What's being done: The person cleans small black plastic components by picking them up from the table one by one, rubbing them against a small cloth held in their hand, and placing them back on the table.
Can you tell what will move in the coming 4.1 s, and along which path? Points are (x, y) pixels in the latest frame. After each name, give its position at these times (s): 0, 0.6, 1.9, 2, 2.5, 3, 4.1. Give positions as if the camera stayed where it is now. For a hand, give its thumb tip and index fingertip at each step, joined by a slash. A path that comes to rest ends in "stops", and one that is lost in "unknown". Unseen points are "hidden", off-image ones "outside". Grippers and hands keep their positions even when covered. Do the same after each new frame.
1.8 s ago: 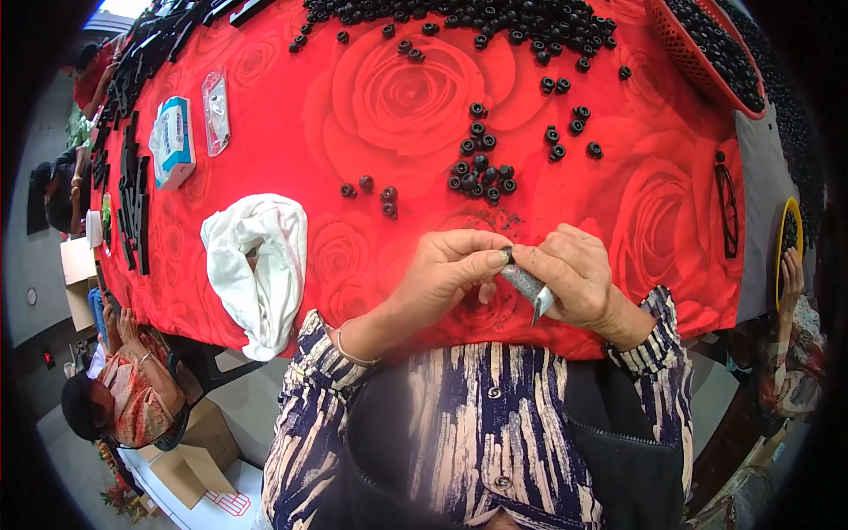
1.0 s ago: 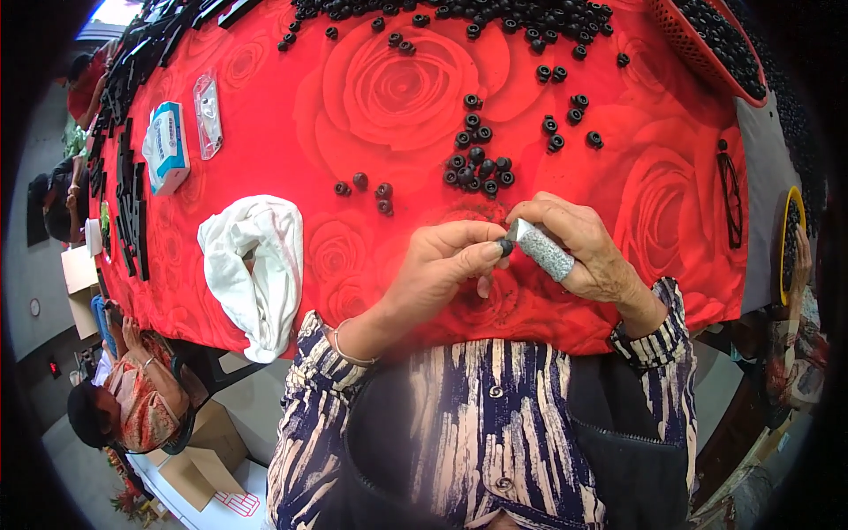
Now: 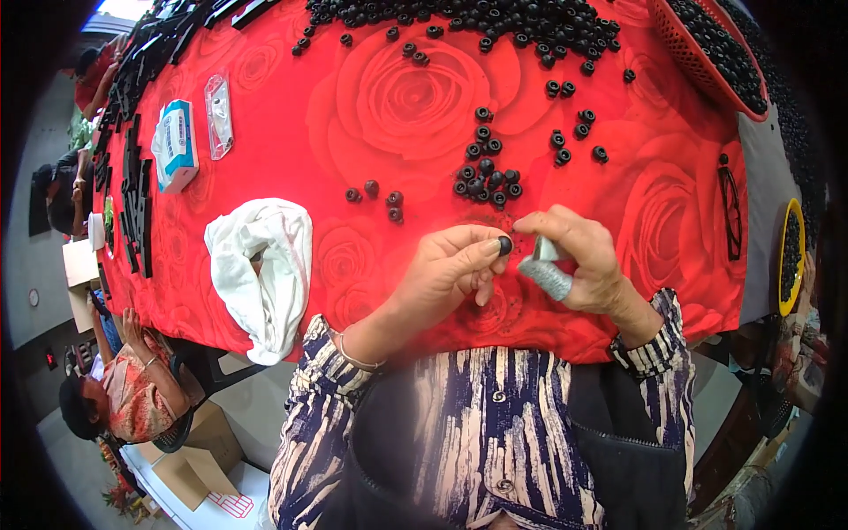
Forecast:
small silver scraper blade: (545, 249) (535, 273) (515, 235) (519, 228) (517, 234) (542, 211) (540, 254)
black plastic bead: (504, 245) (403, 191) hidden hidden hidden hidden hidden
bunch of four black plastic beads: (379, 199) (395, 205) hidden hidden hidden hidden hidden
black plastic bead: (460, 188) (460, 188) hidden hidden hidden (456, 191) (510, 242)
left hand: (486, 241)/(503, 244) (406, 197)/(397, 191) (327, 313)/(320, 310) (323, 318)/(316, 317) (331, 330)/(320, 330) (447, 186)/(441, 165) (489, 232)/(498, 213)
right hand: (526, 267)/(524, 227) (516, 264)/(523, 244) (501, 232)/(501, 221) (505, 228)/(507, 217) (509, 226)/(509, 219) (531, 208)/(534, 195) (519, 255)/(516, 222)

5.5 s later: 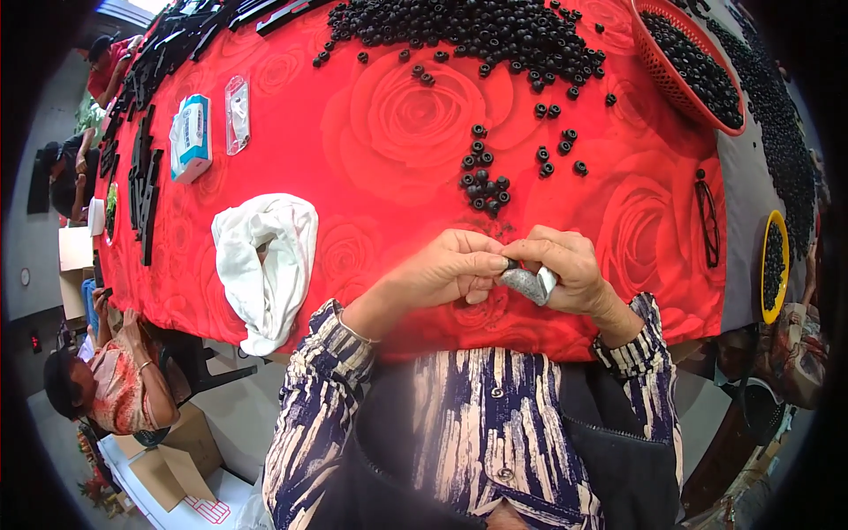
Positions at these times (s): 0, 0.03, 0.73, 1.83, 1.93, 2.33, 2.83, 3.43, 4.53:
small silver scraper blade: (546, 281) (546, 281) (532, 227) (513, 242) (505, 268) (530, 256) (538, 281) (516, 241) (511, 273)
black plastic bead: (510, 264) (510, 264) (501, 243) (505, 255) (495, 238) (505, 245) (508, 251) (509, 255) (502, 267)
left hand: (493, 257)/(505, 261) (494, 257)/(505, 261) (488, 242)/(505, 239) (487, 248)/(505, 246) (479, 236)/(499, 235) (488, 239)/(503, 239) (496, 245)/(510, 248) (496, 249)/(509, 250) (486, 255)/(501, 261)
right hand: (507, 281)/(509, 251) (508, 282)/(509, 252) (527, 244)/(520, 222) (522, 262)/(514, 238) (512, 285)/(504, 262) (514, 266)/(515, 225) (513, 271)/(519, 239) (523, 250)/(517, 231) (517, 284)/(513, 258)

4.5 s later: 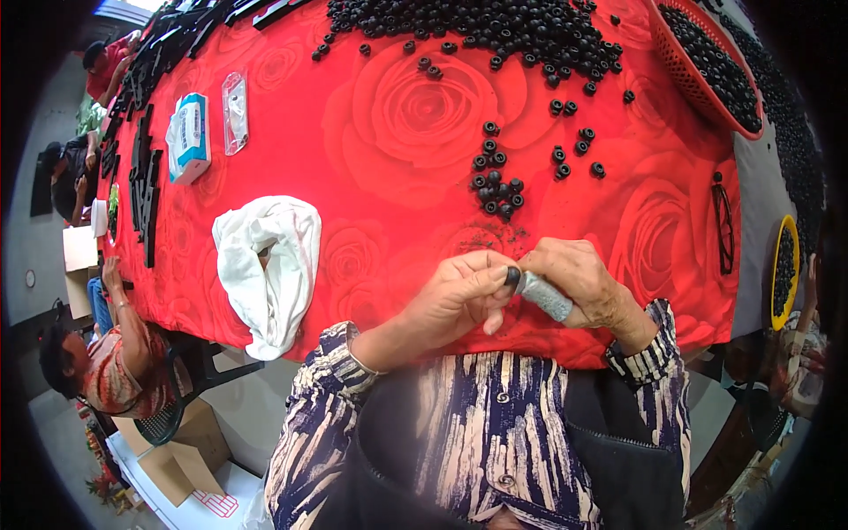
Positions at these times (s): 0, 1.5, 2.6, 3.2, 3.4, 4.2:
small silver scraper blade: (522, 281) (531, 256) (524, 257) (535, 266) (527, 282) (548, 245)
black plastic bead: (513, 276) (517, 269) (517, 264) (515, 254) (512, 256) hidden
left hand: (497, 263)/(512, 268) (504, 268)/(515, 266) (502, 266)/(514, 263) (498, 253)/(508, 251) (495, 254)/(508, 252) (427, 203)/(419, 193)
right hand: (528, 292)/(524, 266) (532, 275)/(531, 246) (531, 279)/(528, 251) (526, 279)/(525, 241) (521, 291)/(518, 246) (538, 252)/(541, 221)

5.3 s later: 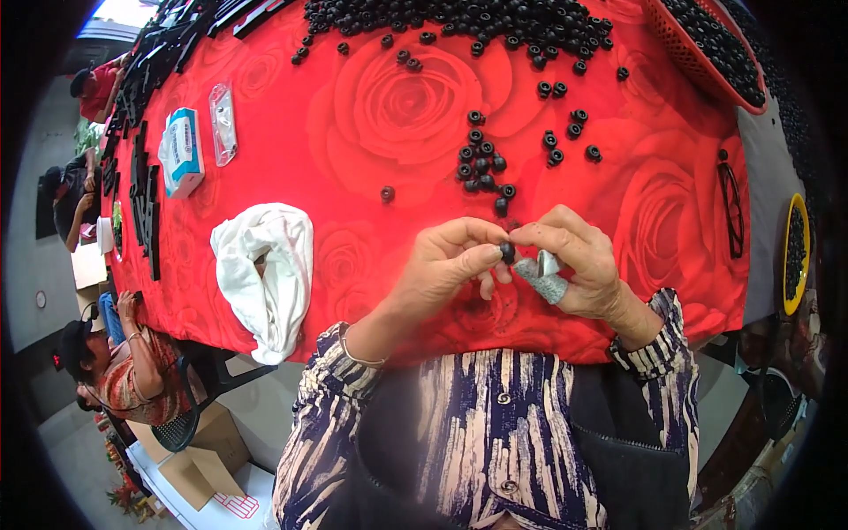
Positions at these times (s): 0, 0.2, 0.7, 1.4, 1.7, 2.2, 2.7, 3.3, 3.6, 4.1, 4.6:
small silver scraper blade: (546, 264) (540, 276) (539, 230) (521, 240) (521, 242) (539, 256) (526, 281) (546, 237) (550, 230) (551, 252) (547, 264)
black plastic bead: (507, 250) (513, 255) (507, 251) (508, 252) (510, 255) (488, 227) (507, 255) (426, 211) (388, 193) stops
black plastic bead: (501, 207) (501, 207) (501, 207) (501, 207) (501, 207) (501, 207) (501, 207) (501, 207) (496, 201) (513, 240) (515, 247)
left hand: (488, 243)/(504, 235) (496, 252)/(513, 244) (498, 257)/(510, 242) (495, 255)/(509, 245) (494, 256)/(510, 247) (474, 232)/(493, 223) (493, 253)/(510, 247) (459, 205)/(442, 195) (500, 207)/(484, 198) (507, 247)/(509, 233) (502, 246)/(513, 240)
right hand: (522, 266)/(516, 231) (521, 273)/(513, 237) (537, 259)/(529, 213) (530, 257)/(524, 228) (530, 260)/(524, 230) (532, 284)/(526, 253) (515, 279)/(512, 241) (530, 234)/(538, 218) (538, 224)/(545, 209) (532, 261)/(518, 227) (522, 259)/(516, 234)

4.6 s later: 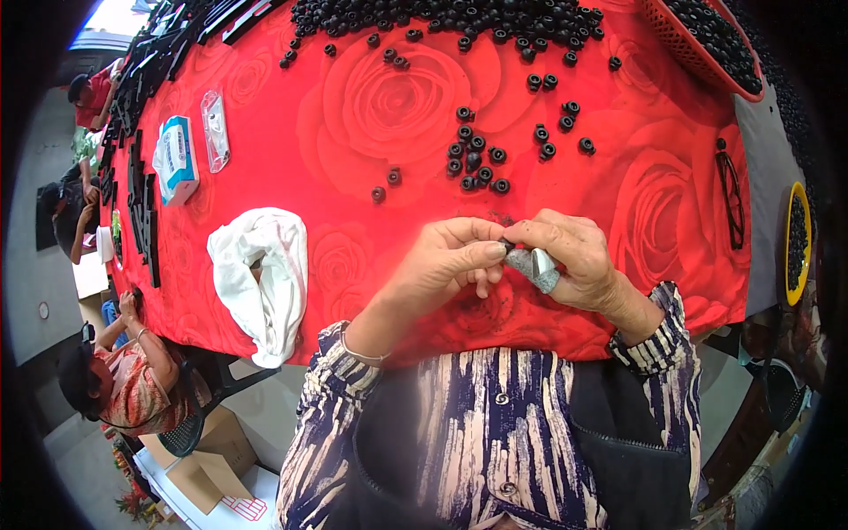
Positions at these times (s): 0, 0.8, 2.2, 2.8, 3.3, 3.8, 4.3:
small silver scraper blade: (541, 262) (519, 220) (516, 236) (556, 233) (542, 288) (537, 247) (533, 236)
black plastic bead: (507, 246) (505, 240) (509, 249) (498, 232) (510, 251) (432, 192) hidden
left hand: (494, 245)/(507, 238) (492, 239)/(503, 235) (493, 246)/(510, 240) (482, 230)/(499, 227) (498, 247)/(519, 245) (434, 202)/(427, 191) (473, 193)/(472, 178)
right hand: (516, 258)/(508, 233) (527, 249)/(515, 201) (524, 256)/(514, 227) (531, 257)/(524, 206) (522, 278)/(515, 239) (517, 252)/(529, 228) (520, 232)/(527, 214)

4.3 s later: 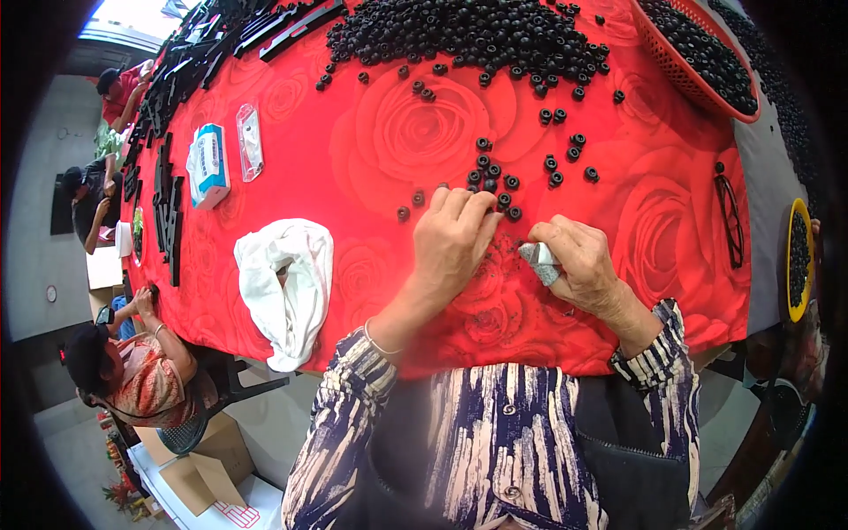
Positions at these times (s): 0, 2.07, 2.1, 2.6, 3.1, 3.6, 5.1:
small silver scraper blade: (542, 256) (527, 253) (527, 254) (557, 244) (545, 285) (551, 298) (532, 274)
black plastic bead: hidden (521, 262) (521, 263) (502, 239) (522, 263) (519, 259) hidden
left hand: (489, 217)/(489, 203) (505, 261)/(521, 254) (505, 260)/(521, 254) (487, 239)/(503, 235) (509, 259)/(527, 260) (506, 259)/(519, 256) (407, 215)/(403, 206)
right hand: (531, 253)/(537, 236) (536, 270)/(529, 243) (536, 270)/(529, 244) (542, 278)/(540, 244) (530, 285)/(524, 248) (529, 283)/(535, 261) (529, 275)/(527, 256)

